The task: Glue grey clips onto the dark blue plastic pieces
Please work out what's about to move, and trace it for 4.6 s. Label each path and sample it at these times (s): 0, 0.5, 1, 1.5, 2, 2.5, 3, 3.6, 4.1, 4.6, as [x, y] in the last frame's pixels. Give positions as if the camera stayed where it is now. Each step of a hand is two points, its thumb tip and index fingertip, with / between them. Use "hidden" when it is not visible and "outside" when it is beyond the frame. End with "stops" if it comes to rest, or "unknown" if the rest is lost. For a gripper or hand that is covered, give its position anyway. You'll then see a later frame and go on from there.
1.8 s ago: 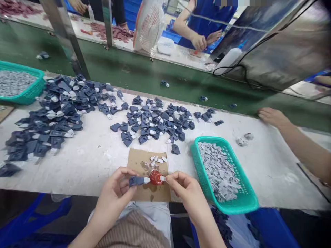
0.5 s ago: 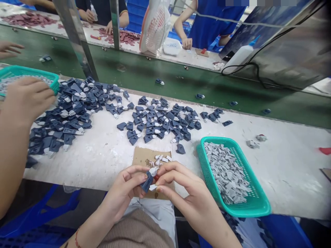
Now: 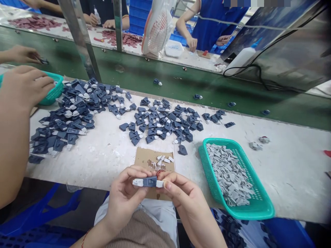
dark blue plastic piece with white tip: [148, 182] [148, 185] [145, 181] [148, 180] [150, 167] [154, 132] [127, 83] hidden hidden hidden
small grey clip: [160, 184] [154, 185] [152, 181] [153, 184] [157, 170] [161, 132] hidden hidden hidden hidden
dark blue plastic piece with white tip: [157, 83] [157, 83] [157, 83] [157, 83] [157, 83] [157, 83] [157, 83] [157, 83] [155, 53] [154, 104]
left hand: [148, 183]/[146, 179] [149, 184]/[148, 182] [149, 183]/[152, 176] [149, 183]/[154, 173] [150, 169]/[155, 158] [162, 126]/[160, 121] [134, 69]/[131, 70] [126, 83]/[124, 81] [131, 77]/[131, 76] unknown
right hand: [164, 179]/[164, 187] [158, 180]/[160, 187] [153, 177]/[156, 183] [157, 182]/[155, 181] [162, 170]/[157, 170] [180, 151]/[172, 145] [245, 162]/[234, 161] [222, 148]/[218, 149] [224, 147]/[221, 151] [232, 151]/[231, 161]

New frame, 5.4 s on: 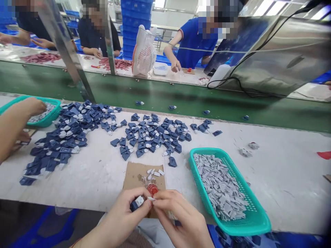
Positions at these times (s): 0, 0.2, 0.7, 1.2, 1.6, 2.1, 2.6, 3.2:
dark blue plastic piece with white tip: [136, 204] [128, 219] [121, 200] [128, 198] [132, 193] [132, 195] [130, 194] [131, 188]
small grey clip: [151, 199] [146, 208] [156, 192] [156, 192] [153, 193] [140, 197] [138, 197] [138, 194]
left hand: [155, 199]/[151, 209] [148, 209]/[149, 219] [127, 200]/[136, 196] [132, 198]/[133, 196] [134, 199]/[133, 196] [132, 203]/[134, 202] [129, 205]/[133, 202] [135, 200]/[135, 191]
right hand: [159, 207]/[153, 209] [150, 211]/[148, 211] [156, 189]/[161, 198] [156, 187]/[160, 198] [153, 189]/[158, 200] [142, 193]/[146, 202] [139, 192]/[143, 201] [141, 192]/[142, 183]

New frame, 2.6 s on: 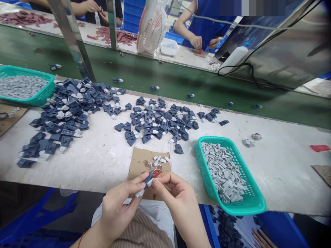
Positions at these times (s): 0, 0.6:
left hand: [139, 189]/[146, 188] [147, 186]/[148, 178]
right hand: [152, 178]/[155, 187] [155, 179]/[155, 170]

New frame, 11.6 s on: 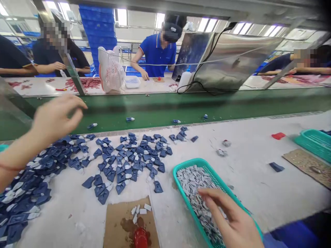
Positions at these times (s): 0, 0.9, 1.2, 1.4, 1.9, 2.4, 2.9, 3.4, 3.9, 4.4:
dark blue plastic piece with white tip: [92, 126] [82, 125] [79, 122] [81, 131] [98, 243] outside outside outside outside outside
small grey clip: hidden hidden [194, 184] [177, 207] [142, 244] [139, 245] outside outside outside outside
left hand: [87, 115]/[86, 107] [87, 124]/[83, 119] [87, 118]/[85, 116] [81, 125]/[86, 124] [101, 238]/[100, 226] outside outside outside outside outside
right hand: [203, 194]/[196, 191] [192, 181]/[188, 181] [196, 185]/[194, 185] [178, 210]/[178, 206] [140, 242]/[146, 241] [138, 241]/[145, 242] outside outside outside/[108, 246] outside

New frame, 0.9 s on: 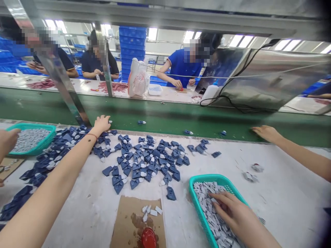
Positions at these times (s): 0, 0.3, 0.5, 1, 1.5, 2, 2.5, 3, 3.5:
dark blue plastic piece with white tip: [109, 122] [109, 118] [112, 125] [113, 227] [122, 237] [126, 247] [123, 247] [120, 247] [117, 244]
small grey clip: hidden [215, 202] [194, 219] [153, 245] [149, 245] outside outside outside outside
left hand: [113, 122]/[110, 117] [115, 117]/[113, 114] [111, 121]/[115, 120] [116, 223]/[115, 214] [121, 242]/[115, 235] outside outside outside outside/[121, 235]
right hand: [212, 200]/[206, 199] [218, 203]/[215, 204] [196, 222]/[195, 220] [152, 241]/[156, 244] [150, 239]/[155, 245] outside outside [123, 242]/[125, 231] [124, 247]/[122, 234]

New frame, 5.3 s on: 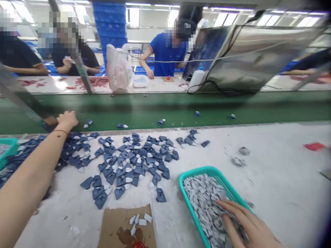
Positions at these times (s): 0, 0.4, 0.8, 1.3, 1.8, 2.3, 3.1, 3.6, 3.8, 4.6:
dark blue plastic piece with white tip: [88, 124] [88, 124] [95, 119] [102, 204] outside outside outside outside outside outside
small grey clip: hidden hidden hidden [199, 194] outside outside outside outside outside outside

